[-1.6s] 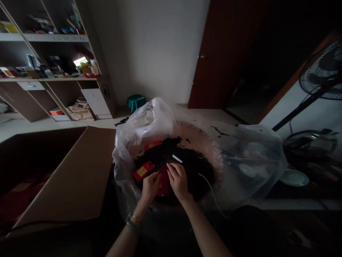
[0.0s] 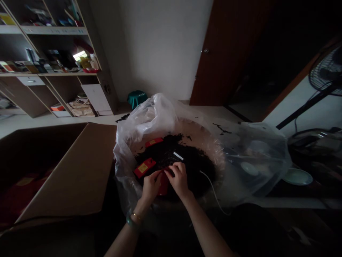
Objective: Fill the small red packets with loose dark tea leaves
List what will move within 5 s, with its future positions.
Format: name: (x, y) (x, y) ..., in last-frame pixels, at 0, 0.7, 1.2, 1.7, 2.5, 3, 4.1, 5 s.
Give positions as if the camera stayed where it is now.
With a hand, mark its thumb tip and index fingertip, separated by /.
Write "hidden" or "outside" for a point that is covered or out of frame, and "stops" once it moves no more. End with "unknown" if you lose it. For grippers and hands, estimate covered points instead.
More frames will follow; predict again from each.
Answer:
red tea packet with yellow label: (163, 182) (163, 167) (161, 172) (169, 163) (161, 170) (156, 168) (149, 163) (149, 165)
red tea packet with yellow label: (144, 167) (144, 167) (144, 167) (141, 153) (140, 155) stops
left hand: (161, 173)/(163, 171) (158, 170)/(157, 169) (160, 172)/(161, 173) (147, 158)/(148, 149) (159, 176)/(162, 161) (154, 173)/(157, 162) (153, 167)/(149, 157) (154, 168)/(150, 157)
right hand: (167, 169)/(166, 168) (169, 169)/(169, 171) (167, 171)/(163, 173) (171, 168)/(170, 169) (164, 165)/(158, 166) (165, 159)/(155, 167) (167, 172)/(161, 170) (151, 157)/(144, 155)

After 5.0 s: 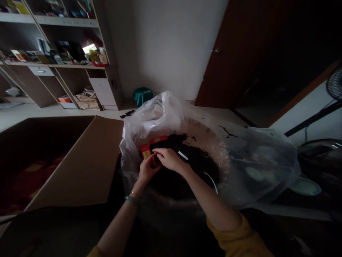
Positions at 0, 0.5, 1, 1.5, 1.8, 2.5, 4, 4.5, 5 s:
right hand: (158, 154)/(151, 151) (159, 166)/(158, 163) (163, 161)/(160, 158) (164, 159)/(162, 159) (164, 160)/(161, 162) (162, 154)/(157, 154) (163, 163)/(158, 160) (161, 160)/(158, 155) (158, 161)/(160, 160)

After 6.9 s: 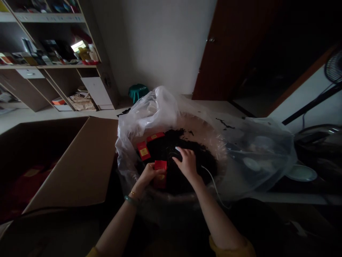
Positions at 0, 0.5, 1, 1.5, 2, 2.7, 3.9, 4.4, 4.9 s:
red tea packet with yellow label: (160, 174) (159, 174) (161, 177) (161, 176) (161, 175) (159, 174) (158, 172) (156, 171) (159, 164)
red tea packet with yellow label: (143, 151) (143, 151) (143, 151) (143, 151) (143, 151) (143, 151) (143, 151) (142, 147) (150, 146)
black handheld heat sealer with white cord: (181, 155) (175, 157) (168, 161) (168, 160) (169, 161) (166, 162) (186, 154) stops
left hand: (166, 171)/(165, 168) (165, 170)/(164, 168) (167, 177)/(166, 172) (167, 175)/(166, 172) (167, 175)/(167, 172) (160, 162)/(160, 160) (156, 160)/(155, 162) (148, 149)/(141, 144) (153, 154)/(149, 142)
right hand: (173, 157)/(175, 150) (171, 161)/(172, 152) (163, 165)/(162, 160) (165, 164)/(163, 158) (167, 165)/(165, 159) (164, 166)/(162, 161) (160, 161)/(158, 163) (162, 160)/(160, 164) (168, 157)/(166, 156)

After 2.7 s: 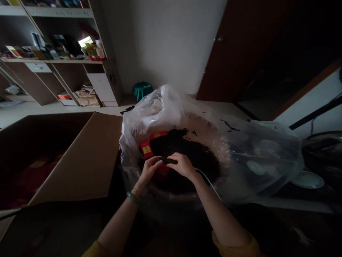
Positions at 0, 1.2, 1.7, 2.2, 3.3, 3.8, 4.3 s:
red tea packet with yellow label: (162, 172) (161, 170) (159, 169) (162, 162) (89, 129) hidden hidden
red tea packet with yellow label: (146, 149) (146, 149) (146, 145) (154, 144) (105, 133) hidden hidden
black handheld heat sealer with white cord: (169, 161) (189, 153) stops
left hand: (163, 161)/(163, 158) (159, 158)/(158, 160) (151, 146)/(144, 142) (156, 152)/(152, 140) (94, 137)/(105, 128) (159, 137)/(157, 136) unknown
right hand: (167, 165)/(165, 160) (163, 159)/(161, 161) (166, 158)/(163, 162) (171, 156)/(169, 155) (183, 153)/(177, 152) (179, 153)/(173, 155) (178, 153)/(172, 154)

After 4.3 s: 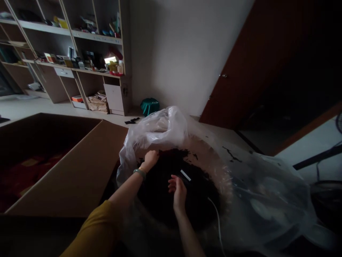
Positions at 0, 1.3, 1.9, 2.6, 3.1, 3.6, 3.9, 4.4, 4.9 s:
red tea packet with yellow label: hidden (163, 178) (164, 170) (165, 192) (162, 197) (162, 200) (167, 190) (170, 187) (166, 188)
red tea packet: hidden (156, 183) (141, 166) (142, 163) stops
right hand: (178, 177)/(171, 176) (161, 186)/(160, 184) (171, 182)/(167, 184) (172, 182)/(169, 171) (170, 187)/(168, 176) (169, 190)/(166, 185) (171, 188)/(170, 192) (173, 188)/(174, 187) (174, 185)/(167, 184)

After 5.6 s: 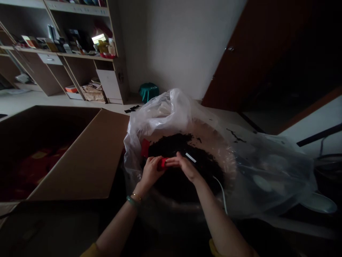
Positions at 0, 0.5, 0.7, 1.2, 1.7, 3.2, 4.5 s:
red tea packet with yellow label: (161, 164) (154, 158) (150, 159) (154, 160) (165, 161) (165, 170) (170, 155)
handful of dark tea leaves: hidden hidden hidden (167, 156) (178, 151) (171, 155) hidden
left hand: (163, 168)/(163, 158) (159, 160)/(151, 152) (158, 160)/(150, 152) (160, 161)/(154, 153) (168, 167)/(167, 154) (166, 162)/(168, 164) (172, 166)/(165, 146)
right hand: (178, 151)/(166, 161) (151, 150)/(153, 142) (152, 156)/(150, 153) (166, 159)/(164, 155) (176, 142)/(177, 143) (171, 161)/(167, 156) (172, 154)/(168, 142)

